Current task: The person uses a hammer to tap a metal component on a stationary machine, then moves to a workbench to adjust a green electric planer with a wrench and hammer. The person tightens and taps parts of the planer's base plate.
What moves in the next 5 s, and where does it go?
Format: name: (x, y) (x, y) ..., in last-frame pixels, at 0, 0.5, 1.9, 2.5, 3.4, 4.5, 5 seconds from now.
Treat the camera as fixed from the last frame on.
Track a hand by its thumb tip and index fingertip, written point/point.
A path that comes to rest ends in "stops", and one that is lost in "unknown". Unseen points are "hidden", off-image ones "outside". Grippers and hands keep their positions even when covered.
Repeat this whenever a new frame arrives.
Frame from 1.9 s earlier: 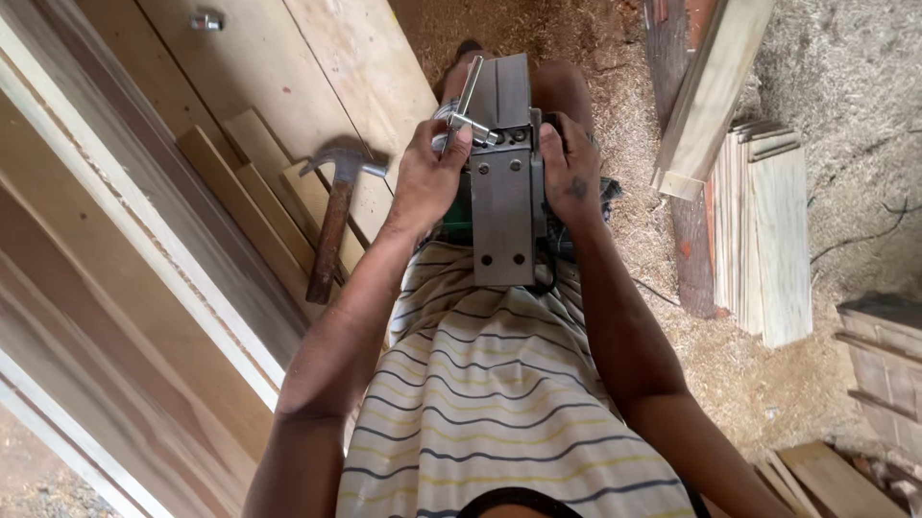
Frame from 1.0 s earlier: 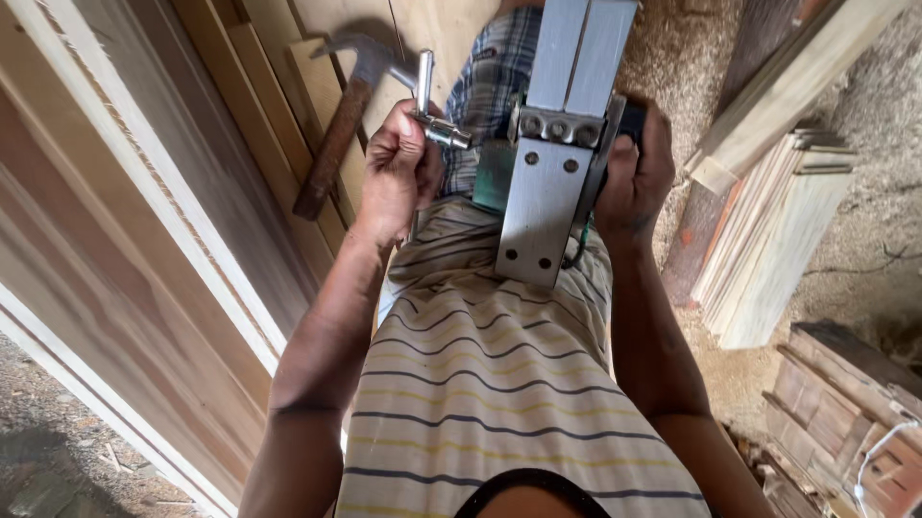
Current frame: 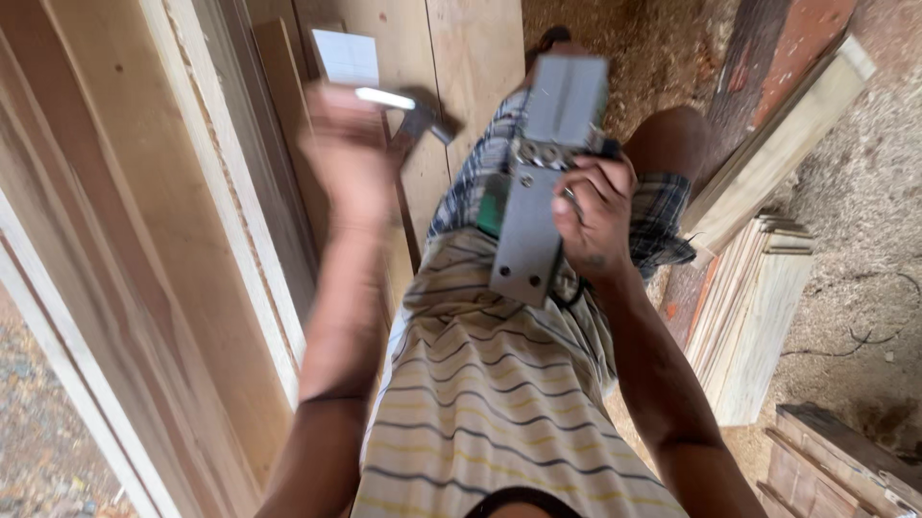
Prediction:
green electric planer with metal base plate: (545, 178) (557, 182) (550, 197) (546, 195) (543, 193) (534, 178) (532, 178)
steel T-handle wrench: (363, 95) hidden (397, 99) stops
small chrome socket: (571, 196) (585, 198) hidden (519, 175) hidden hidden hidden
right hand: (555, 194)/(559, 190) (564, 207)/(579, 186) (602, 191)/(618, 162) (603, 189)/(614, 158) (596, 184)/(608, 152) (584, 164)/(603, 129) (559, 157)/(597, 112)

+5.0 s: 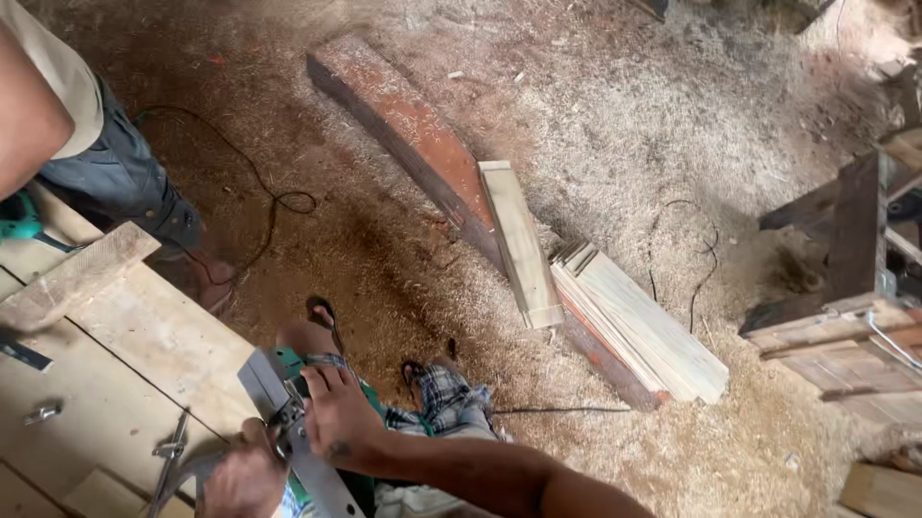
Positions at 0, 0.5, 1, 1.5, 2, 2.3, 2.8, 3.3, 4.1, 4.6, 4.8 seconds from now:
green electric planer with metal base plate: (305, 439) (286, 453) (296, 441) (303, 439) (316, 425) (312, 428) (313, 426) (315, 425) (315, 425) (315, 419) (305, 427)
small chrome socket: hidden hidden hidden hidden hidden hidden hidden (285, 422) (281, 419) (278, 418) (240, 432)
left hand: (285, 427)/(263, 434) (252, 455)/(242, 439) (263, 432)/(253, 422) (266, 427)/(248, 437) (269, 449)/(269, 420) (280, 416)/(279, 464) (284, 419)/(273, 453) (284, 438)/(281, 423) (278, 441)/(282, 427) (278, 430)/(273, 418) (251, 435)/(245, 418)
right hand: (303, 412)/(303, 366) (297, 427)/(290, 380) (311, 404)/(309, 368) (315, 397)/(312, 363) (334, 390)/(326, 363) (327, 395)/(316, 366) (328, 392)/(318, 364) (332, 391)/(325, 363) (335, 389)/(322, 363) (326, 379)/(325, 362) (330, 389)/(322, 365)

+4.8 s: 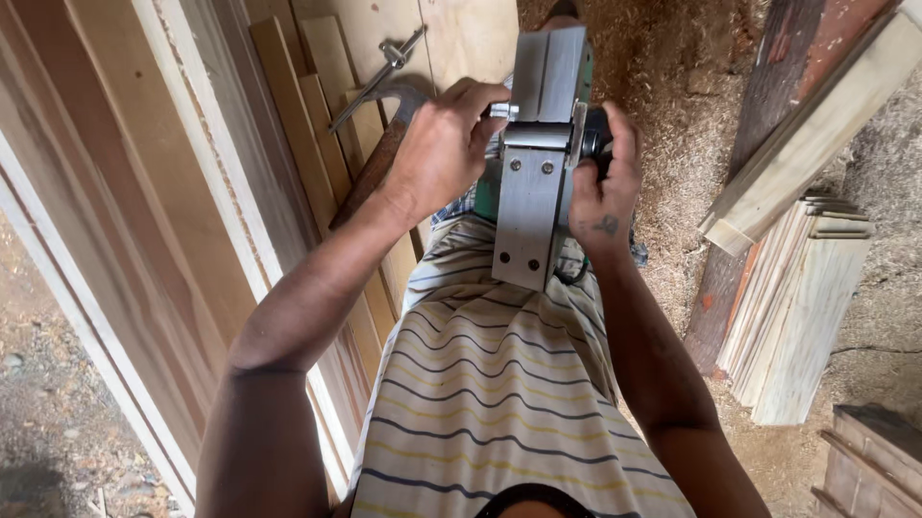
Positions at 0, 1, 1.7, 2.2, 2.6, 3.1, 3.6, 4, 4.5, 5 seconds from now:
small chrome socket: (503, 111) hidden hidden (508, 126) (462, 149) (411, 173) stops
left hand: (495, 118)/(503, 95) (518, 138)/(530, 125) (542, 110)/(510, 134) (497, 115)/(481, 137) (420, 192)/(418, 182) (531, 139)/(540, 130) (526, 136)/(528, 127) (513, 143)/(530, 126) (518, 125)/(517, 117) (525, 128)/(513, 117)
right hand: (592, 142)/(604, 107) (591, 162)/(610, 106) (589, 159)/(603, 100) (594, 165)/(609, 107) (598, 162)/(611, 108) (589, 166)/(607, 108) (586, 154)/(603, 98) (573, 145)/(605, 94) (566, 154)/(596, 98) (565, 153)/(599, 96)

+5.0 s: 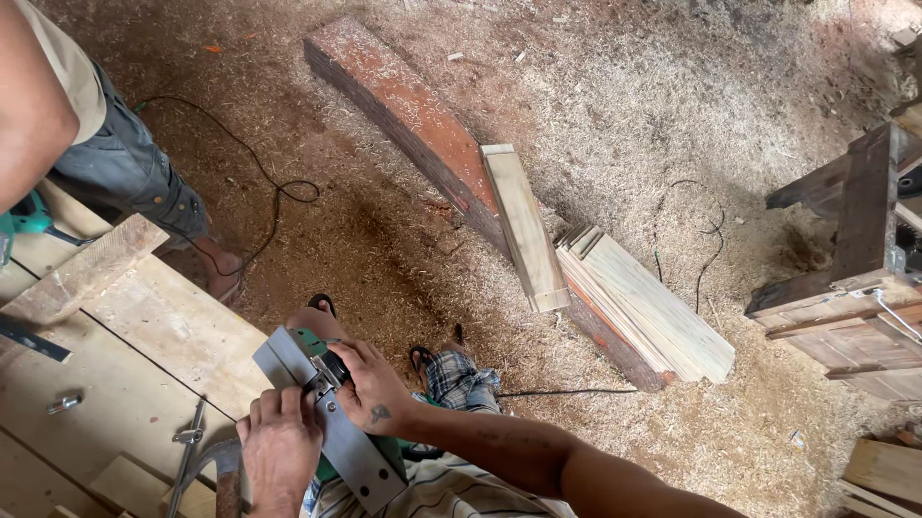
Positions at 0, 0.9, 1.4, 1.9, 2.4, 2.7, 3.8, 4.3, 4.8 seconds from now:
green electric planer with metal base plate: (329, 416) (331, 411) (331, 414) (334, 414) (339, 408) (347, 408) stops
left hand: (312, 397)/(300, 398) (312, 391)/(299, 399) (312, 390)/(298, 402) (313, 386)/(302, 395) (326, 408)/(309, 403) (334, 388)/(313, 393) (328, 381)/(312, 394) (254, 398)/(264, 406) (232, 424)/(234, 424)
right hand: (348, 386)/(334, 343) (349, 383)/(336, 340) (349, 386)/(335, 341) (349, 386)/(336, 341) (367, 379)/(344, 346) (360, 380)/(351, 340) (367, 373)/(345, 339) (368, 368)/(350, 339) (375, 369)/(351, 338)

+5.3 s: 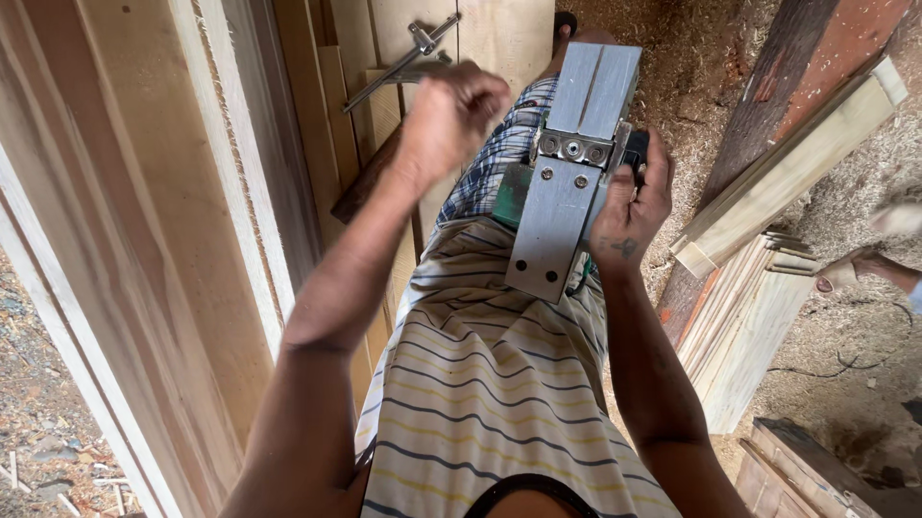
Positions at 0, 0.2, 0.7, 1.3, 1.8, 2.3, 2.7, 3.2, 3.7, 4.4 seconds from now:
left hand: (490, 88)/(496, 92) (532, 133)/(529, 128) (544, 144)/(542, 134) (555, 137)/(552, 135) (546, 141)/(541, 138) (536, 159)/(557, 141) (542, 151)/(551, 144) (537, 152)/(545, 141) (542, 148)/(549, 139) (583, 157)/(584, 151)
right hand: (624, 174)/(647, 127) (632, 162)/(650, 128) (631, 162)/(653, 126) (639, 166)/(657, 130) (640, 170)/(657, 129) (636, 148)/(650, 128) stops

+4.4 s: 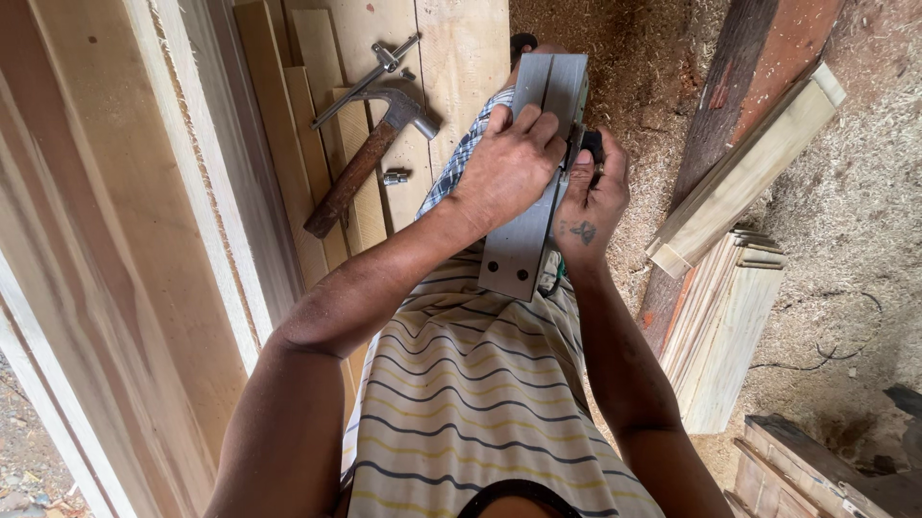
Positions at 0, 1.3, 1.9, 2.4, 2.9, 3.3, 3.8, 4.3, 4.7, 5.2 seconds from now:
small chrome socket: (395, 177) hidden (522, 150) hidden hidden hidden hidden (499, 143) (477, 138) (454, 133)
left hand: (543, 162)/(543, 156) (396, 184)/(400, 174) (510, 157)/(525, 131) (515, 170)/(536, 148) (516, 166)/(542, 151) (510, 164)/(537, 152) (556, 142)/(514, 153) (476, 149)/(489, 126) (466, 161)/(498, 139) (469, 162)/(503, 141)

